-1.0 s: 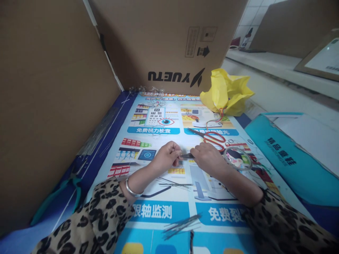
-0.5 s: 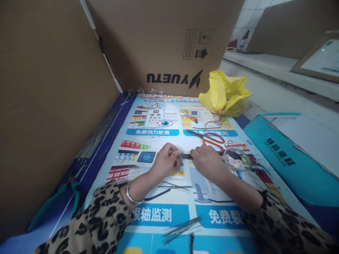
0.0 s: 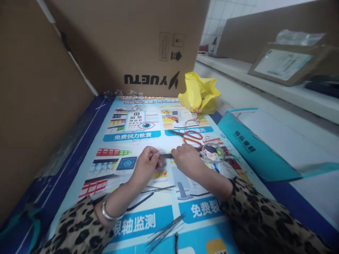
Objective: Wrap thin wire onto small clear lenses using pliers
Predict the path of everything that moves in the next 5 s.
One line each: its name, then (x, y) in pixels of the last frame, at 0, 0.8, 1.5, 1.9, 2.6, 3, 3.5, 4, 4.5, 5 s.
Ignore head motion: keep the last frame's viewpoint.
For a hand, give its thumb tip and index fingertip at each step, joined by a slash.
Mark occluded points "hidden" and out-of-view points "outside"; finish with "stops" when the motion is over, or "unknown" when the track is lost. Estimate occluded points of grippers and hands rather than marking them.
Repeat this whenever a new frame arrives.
small dark needle-nose pliers: (168, 156) (166, 156) (167, 156) (211, 127) (211, 128) (211, 128) (189, 142) (186, 143) (193, 136) (175, 152)
clear lens with thin wire: (160, 159) (161, 162) (162, 161) (164, 158) (164, 158) (166, 160) (162, 158) (162, 159) (163, 159) (167, 162)
left hand: (161, 153)/(159, 153) (163, 154)/(158, 154) (163, 154)/(159, 155) (165, 155)/(161, 157) (165, 160)/(163, 159) (166, 161)/(166, 164) (161, 156)/(162, 159) (160, 157)/(162, 157) (160, 156)/(162, 158) (169, 159)/(168, 161)
right hand: (178, 156)/(176, 157) (178, 158)/(176, 157) (177, 159)/(175, 158) (217, 133)/(215, 134) unknown

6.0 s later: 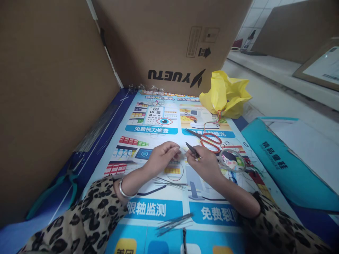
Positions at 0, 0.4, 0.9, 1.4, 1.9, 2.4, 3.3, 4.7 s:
small dark needle-nose pliers: (193, 151) (188, 152) (187, 153) (191, 151) (182, 156) stops
left hand: (178, 148)/(179, 150) (170, 149)/(172, 150) (177, 153)/(178, 152) (173, 147)/(174, 151) (172, 147)/(173, 147) (173, 148)/(174, 147) stops
right hand: (189, 154)/(189, 155) (192, 155)/(193, 156) (189, 156)/(190, 159) (185, 156)/(187, 160) (183, 159)/(189, 169) stops

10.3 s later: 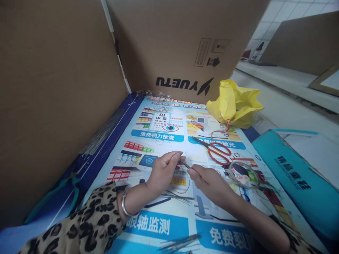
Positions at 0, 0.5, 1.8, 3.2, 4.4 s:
left hand: (179, 155)/(184, 154) (180, 157)/(184, 154) (178, 154)/(181, 152) (180, 160)/(183, 154) (175, 158)/(178, 162)
right hand: (189, 169)/(196, 181) (190, 168)/(194, 178) (189, 170)/(194, 180) (191, 168)/(195, 177) (190, 169)/(195, 174)

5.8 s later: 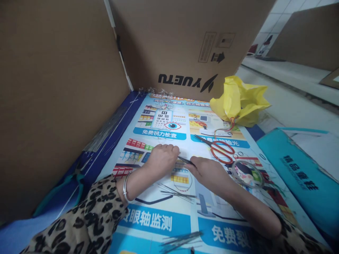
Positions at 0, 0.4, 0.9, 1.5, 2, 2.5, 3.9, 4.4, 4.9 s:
small dark needle-nose pliers: (187, 162) (195, 159) (196, 166) (197, 166) (195, 166) (195, 167) (201, 164) (204, 167) (203, 168)
left hand: (177, 153)/(174, 154) (180, 160)/(176, 157) (177, 161)/(175, 162) (172, 164)/(174, 165) (175, 159)/(174, 160) (171, 162)/(173, 162) stops
right hand: (187, 164)/(194, 167) (195, 163)/(202, 165) (197, 171)/(205, 173) (197, 170)/(205, 171) (196, 171)/(204, 172) (196, 172)/(204, 173) (203, 168)/(211, 170) (205, 171)/(213, 171) (204, 170)/(212, 173)

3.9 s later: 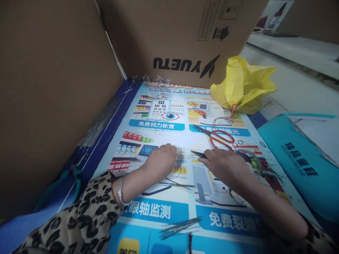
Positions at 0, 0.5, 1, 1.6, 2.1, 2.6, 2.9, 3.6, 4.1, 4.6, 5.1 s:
small dark needle-nose pliers: (200, 155) (202, 158) (201, 158) (193, 156) (198, 154) (200, 154) (204, 150) (207, 148) stops
clear lens with thin wire: (179, 157) (179, 157) (179, 157) (179, 155) (175, 155) (175, 156) (175, 149) (183, 151) (184, 162) (178, 153) (178, 157)
left hand: (167, 156)/(171, 154) (168, 155)/(171, 154) (168, 154)/(172, 153) (170, 152)/(173, 150) (168, 155)/(168, 153) (164, 153)/(168, 153) (168, 148)/(171, 148) (176, 149)/(175, 150) (185, 160)/(185, 155) (176, 149)/(181, 145) (174, 151)/(177, 155)
right hand: (201, 159)/(209, 160) (204, 161)/(211, 161) (202, 160)/(210, 162) (202, 160)/(205, 162) (199, 159)/(207, 159) (199, 157)/(207, 160) (203, 155)/(211, 157) (207, 153)/(213, 155) stops

